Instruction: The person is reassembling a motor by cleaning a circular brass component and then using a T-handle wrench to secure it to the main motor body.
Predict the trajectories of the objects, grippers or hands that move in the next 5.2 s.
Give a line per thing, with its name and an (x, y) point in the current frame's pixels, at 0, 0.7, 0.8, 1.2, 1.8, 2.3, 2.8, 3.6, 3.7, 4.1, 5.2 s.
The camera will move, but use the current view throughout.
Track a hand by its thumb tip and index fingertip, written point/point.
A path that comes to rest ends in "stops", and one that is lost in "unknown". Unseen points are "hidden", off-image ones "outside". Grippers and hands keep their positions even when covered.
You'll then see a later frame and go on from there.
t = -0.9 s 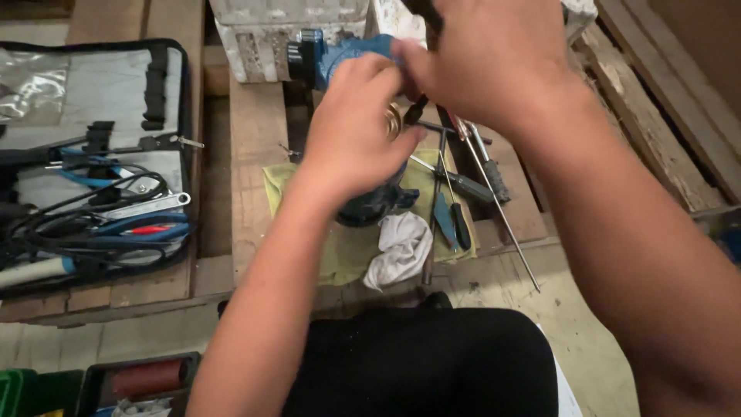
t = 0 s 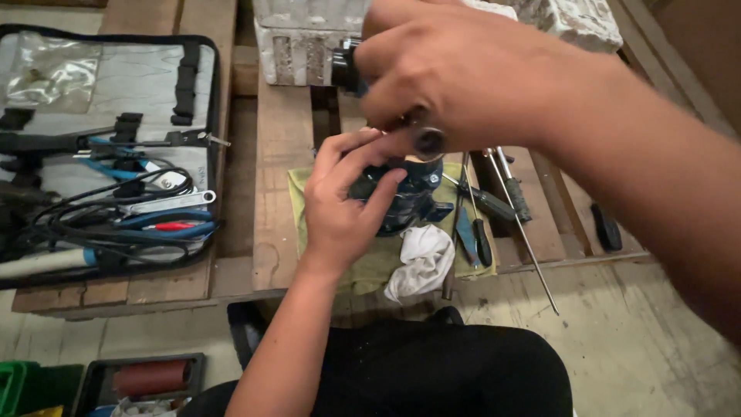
black T-handle socket wrench: (423, 81) (412, 61) (404, 68) (419, 57) (481, 62) (500, 80) (485, 88) (477, 86) (475, 83) (463, 6) (435, 20)
blue pump motor with brass cover: (396, 145) (407, 158) (402, 164) (401, 158) (414, 138) (409, 133) (404, 137) (397, 134) (396, 136) (415, 136) (403, 138)
left hand: (398, 168)/(390, 149) (396, 144)/(382, 159) (378, 147)/(357, 160) (427, 170)/(393, 99) (441, 176)/(401, 104) (437, 176)/(399, 107) (432, 180)/(392, 112) (429, 169)/(394, 110) (425, 172)/(392, 111) (434, 177)/(397, 110) (429, 177)/(380, 136)
right hand: (372, 160)/(423, 130) (325, 96)/(404, 67) (352, 106)/(385, 89) (337, 54)/(386, 69) (426, 28)/(476, 58) (436, 66)/(470, 100) (411, 86)/(453, 112) (414, 52)/(446, 112) (408, 55)/(437, 112) outside/(433, 41) outside/(399, 7)

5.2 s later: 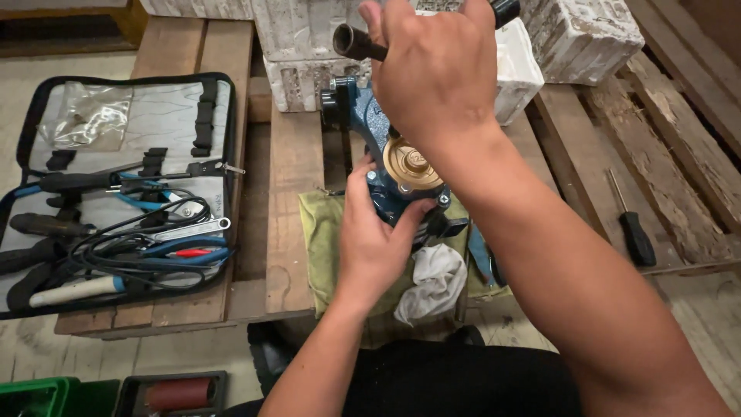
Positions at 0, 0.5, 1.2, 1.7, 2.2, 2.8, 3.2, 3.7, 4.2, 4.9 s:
black T-handle socket wrench: (423, 49) (407, 88) (399, 110) (396, 115) (480, 105) (521, 159) (509, 153) (532, 139) (569, 81) (522, 118)
blue pump motor with brass cover: (399, 162) (401, 170) (395, 175) (388, 171) (410, 166) (412, 159) (412, 160) (417, 157) (433, 153) (416, 168)
left hand: (427, 200)/(378, 161) (424, 201)/(376, 164) (423, 204)/(379, 171) (419, 208)/(374, 184) (423, 208)/(376, 176) (435, 214)/(376, 167) (437, 212)/(377, 166) (436, 212)/(379, 169) (471, 180)/(435, 127) (416, 203)/(434, 145)
right hand: (387, 23)/(387, 40) (337, 82)/(376, 116) (335, 138)/(391, 138) (315, 104)/(372, 136) (408, 75)/(448, 109) (453, 169)/(498, 177) (439, 125)/(475, 166) (472, 116)/(497, 156) (551, 35)/(560, 89) (471, 108)/(493, 129)

